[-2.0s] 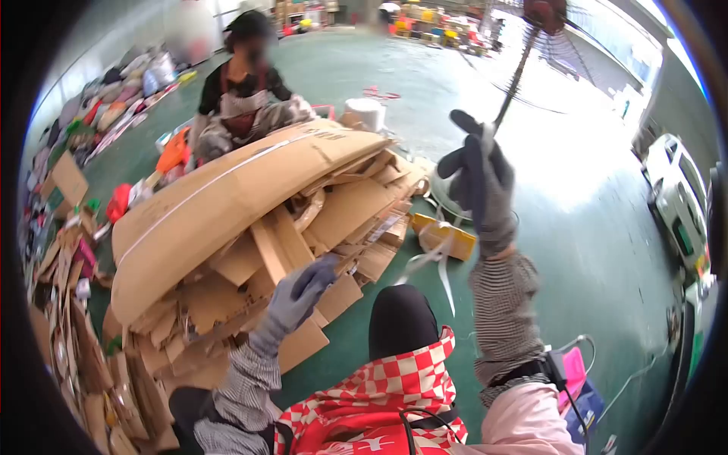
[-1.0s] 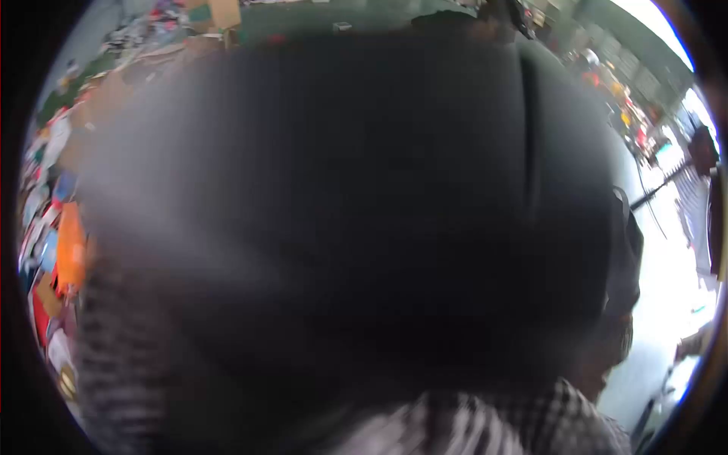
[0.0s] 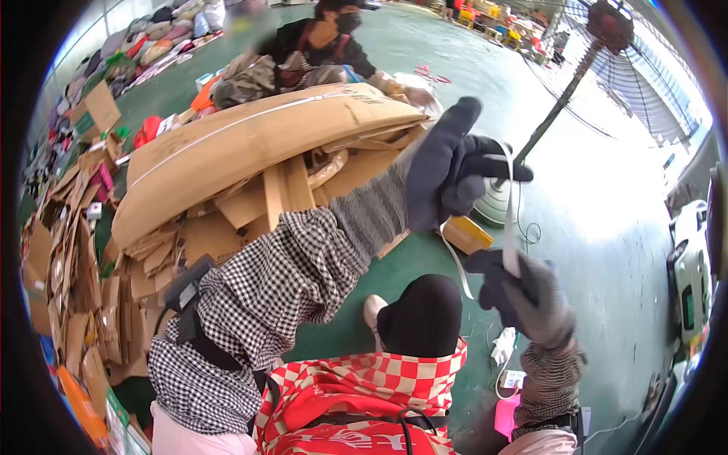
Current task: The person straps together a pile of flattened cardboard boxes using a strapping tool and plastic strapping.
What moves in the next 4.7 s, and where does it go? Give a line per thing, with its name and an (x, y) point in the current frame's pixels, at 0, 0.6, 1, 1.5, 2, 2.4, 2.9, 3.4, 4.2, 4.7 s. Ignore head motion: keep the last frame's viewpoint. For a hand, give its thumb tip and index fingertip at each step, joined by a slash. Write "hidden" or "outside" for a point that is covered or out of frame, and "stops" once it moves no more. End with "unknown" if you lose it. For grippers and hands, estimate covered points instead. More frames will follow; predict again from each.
white plastic strap: (511, 210) (433, 152) (429, 208) (427, 240) (447, 219) (464, 251) (420, 260) (424, 244) (433, 240) (433, 280)
large stack of flattened cardboard: (262, 193) (262, 193) (262, 193) (262, 193) (262, 193) (262, 193) (262, 193) (344, 189) (325, 191) (308, 197)
left hand: (479, 106)/(510, 163) (316, 32)/(333, 31) (300, 90)/(321, 89) (311, 124)/(331, 114) (437, 192)/(448, 196) (421, 245)/(421, 252) (370, 244)/(377, 258) (364, 238)/(378, 242) (371, 237)/(376, 239) (375, 230)/(383, 228)
right hand: (505, 268)/(488, 254) (512, 268)/(510, 265) (530, 336)/(535, 334) (503, 333)/(497, 326) (470, 220)/(461, 214) (478, 206)/(474, 208) (420, 224)/(421, 219) (425, 213)/(422, 207) (440, 204)/(435, 204) (370, 280)/(371, 281)

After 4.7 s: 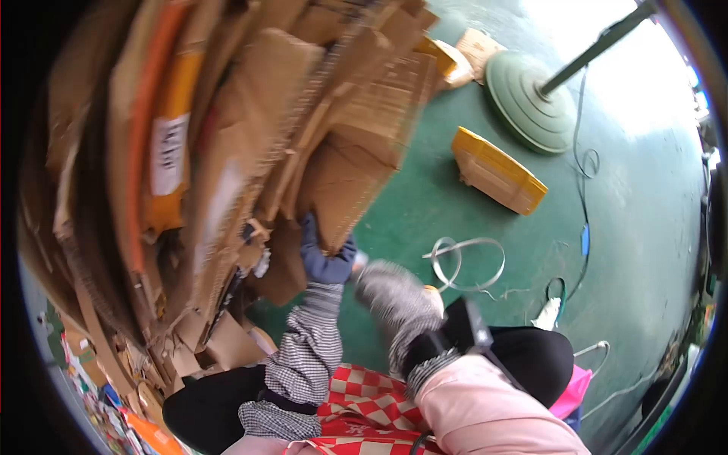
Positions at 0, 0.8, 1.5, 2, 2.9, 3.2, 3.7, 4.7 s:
white plastic strap: (444, 250) (356, 354) (132, 428) (350, 348) stops
large stack of flattened cardboard: (205, 171) (228, 169) stops
flattened box with yellow tape: (498, 172) (498, 172) (498, 172) (514, 193) (502, 138) stops
small crushed box with white label: (453, 66) (453, 66) (453, 66) (453, 66) (448, 42) (547, 174) (567, 196) (596, 235)
flat printed cardboard sheet: (480, 51) (480, 51) (480, 51) (480, 51) (480, 51) (480, 51) (471, 29) (461, 46)
left hand: (307, 216)/(325, 206) (309, 394)/(305, 367) unknown
right hand: (342, 266)/(344, 265) (301, 410)/(307, 407) (558, 301)/(549, 287) (488, 194)/(516, 165) (466, 65)/(473, 59) (503, 80)/(499, 57) (430, 41)/(450, 37) (458, 111)/(464, 87)

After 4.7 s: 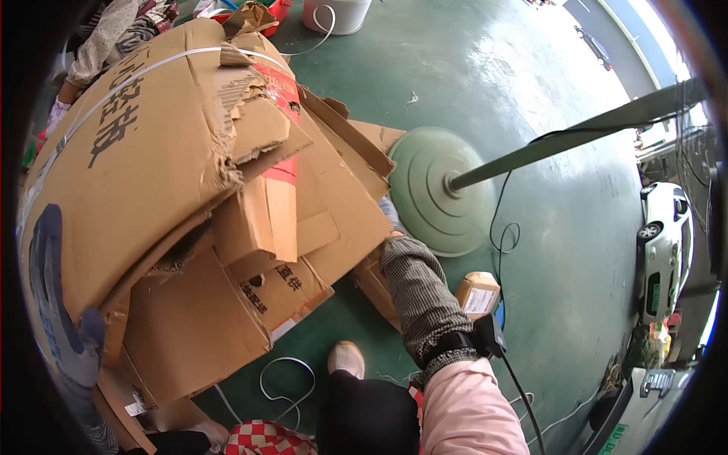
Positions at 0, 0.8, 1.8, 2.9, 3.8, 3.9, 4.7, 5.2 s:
flattened box with yellow tape: (378, 290) (378, 290) (378, 290) (378, 290) (378, 290) (378, 290) (444, 277) (196, 371)
flat printed cardboard sheet: (375, 146) (391, 168) (395, 203) (417, 286) (430, 258) (424, 263) (228, 369) (163, 345)
green pedestal fan: (441, 189) (439, 188) (443, 196) (448, 204) (440, 205) (439, 209) (429, 181) (429, 181)
left hand: (93, 307)/(51, 223) (425, 223)/(396, 202) (391, 235)/(376, 234) (387, 349)/(367, 327) (380, 356)/(367, 341) (374, 354)/(361, 340) (219, 426)/(203, 416) (186, 393)/(172, 389)
right hand: (361, 205)/(370, 183) (590, 111)/(603, 124) (587, 111)/(600, 121) (590, 116)/(602, 128) (555, 114)/(571, 123) (539, 125)/(551, 129) (446, 331)/(460, 313) (210, 408)/(186, 397)

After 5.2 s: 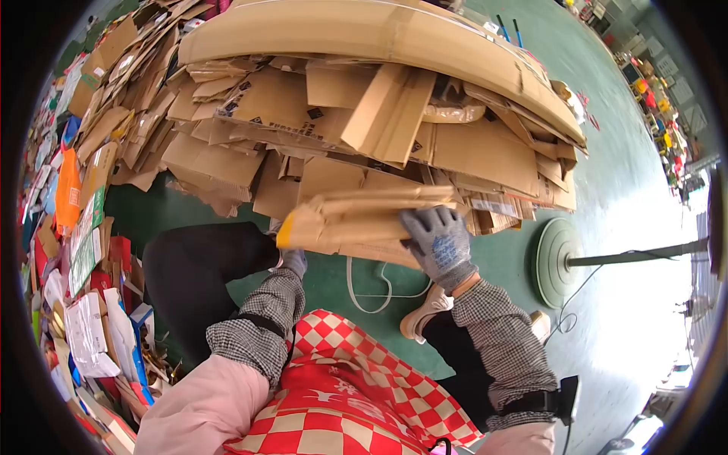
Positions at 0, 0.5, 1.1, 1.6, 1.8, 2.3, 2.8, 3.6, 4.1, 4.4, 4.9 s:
white plastic strap: (366, 305) (366, 305) (366, 305) (366, 305) (366, 305) (366, 305) (366, 305) (366, 305) (366, 305) (366, 305) (355, 286)
flattened box with yellow tape: (364, 222) (463, 239) (576, 329) (567, 324) (563, 318) (577, 291) (593, 275) (336, 179) (375, 155) (363, 167) (347, 185)
small crushed box with white label: (539, 325) (539, 325) (539, 325) (543, 312) (541, 305) (550, 273) (564, 253) hidden hidden hidden (369, 175)
flat printed cardboard sheet: (353, 182) (364, 276) (347, 273) (340, 273) (338, 272) (362, 278) (415, 260) (364, 244) (361, 215) (362, 202) (359, 216)
left hand: (309, 232)/(295, 218) (339, 206)/(322, 175) (315, 215)/(296, 186) (307, 215)/(298, 196) (297, 214)/(296, 201) (323, 228)/(325, 213) (351, 238)/(333, 219) (281, 217)/(272, 201) (296, 148)/(290, 133) (293, 153)/(284, 136) (349, 221)/(345, 215)
right hand: (410, 243)/(407, 216) (478, 263)/(484, 238) (559, 345)/(556, 342) (542, 341)/(540, 338) (534, 335)/(534, 334) (555, 304)/(551, 301) (569, 304)/(573, 291) (388, 193)/(393, 170) (407, 178)/(411, 171) (367, 212)/(368, 222) (350, 242)/(360, 239)

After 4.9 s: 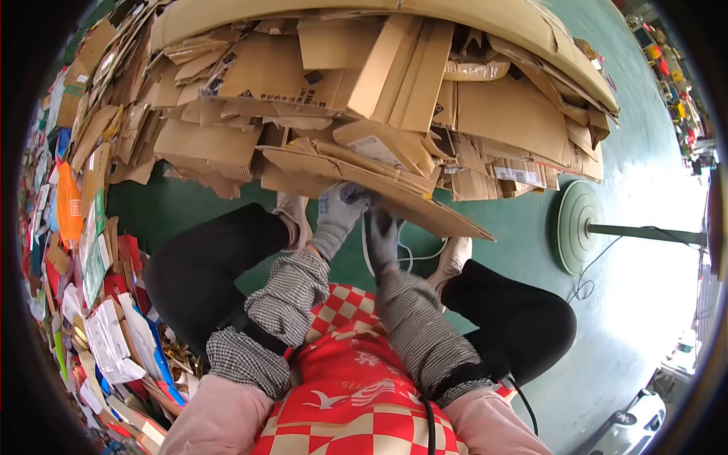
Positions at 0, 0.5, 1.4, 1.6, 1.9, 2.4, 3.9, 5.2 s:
white plastic strap: (370, 256) (381, 244) (502, 172) (542, 159) outside outside (433, 40) (448, 27)
flat printed cardboard sheet: (375, 191) (381, 194) (403, 200) (386, 182) (386, 182) (386, 182) (386, 182) (354, 162)
left hand: (367, 198)/(363, 192) (362, 193)/(363, 187) (412, 157)/(397, 136) (423, 141)/(413, 127) outside outside outside (403, 179)/(399, 183)
right hand: (368, 217)/(377, 213) (382, 272)/(372, 280) (404, 147)/(405, 162) (538, 189)/(510, 162) unknown

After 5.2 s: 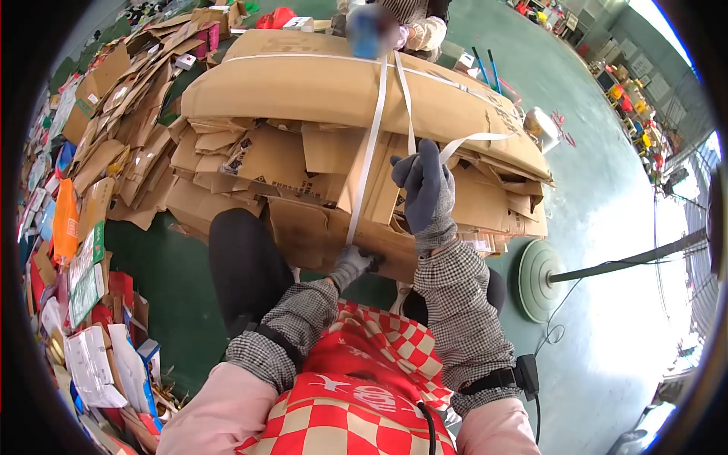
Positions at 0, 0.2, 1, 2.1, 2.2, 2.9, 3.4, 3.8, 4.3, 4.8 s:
white plastic strap: (409, 136) (414, 133) (398, 169) (400, 132) (405, 122) (407, 95) (394, 112) (393, 127) (405, 115) (392, 117)
blue strapping tensioner: (365, 41) (365, 41) (365, 41) (365, 41) (365, 41) (366, 76) (377, 85) stops
left hand: (376, 252)/(373, 256) (374, 256)/(372, 254) (383, 155)/(392, 167) (391, 178)/(394, 183) (379, 156)/(383, 160) (391, 21)/(387, 21) (397, 28)/(396, 22) (397, 27)/(396, 26) (399, 20)/(395, 33) (401, 20)/(399, 32)
right hand: (431, 146)/(417, 183) (403, 156)/(396, 168) (387, 258)/(377, 232) (410, 110)/(393, 109) (416, 104)/(399, 105) (411, 100)/(394, 102) (396, 113)/(377, 117) (395, 138)/(376, 143) (407, 125)/(387, 130) (392, 126)/(376, 130)

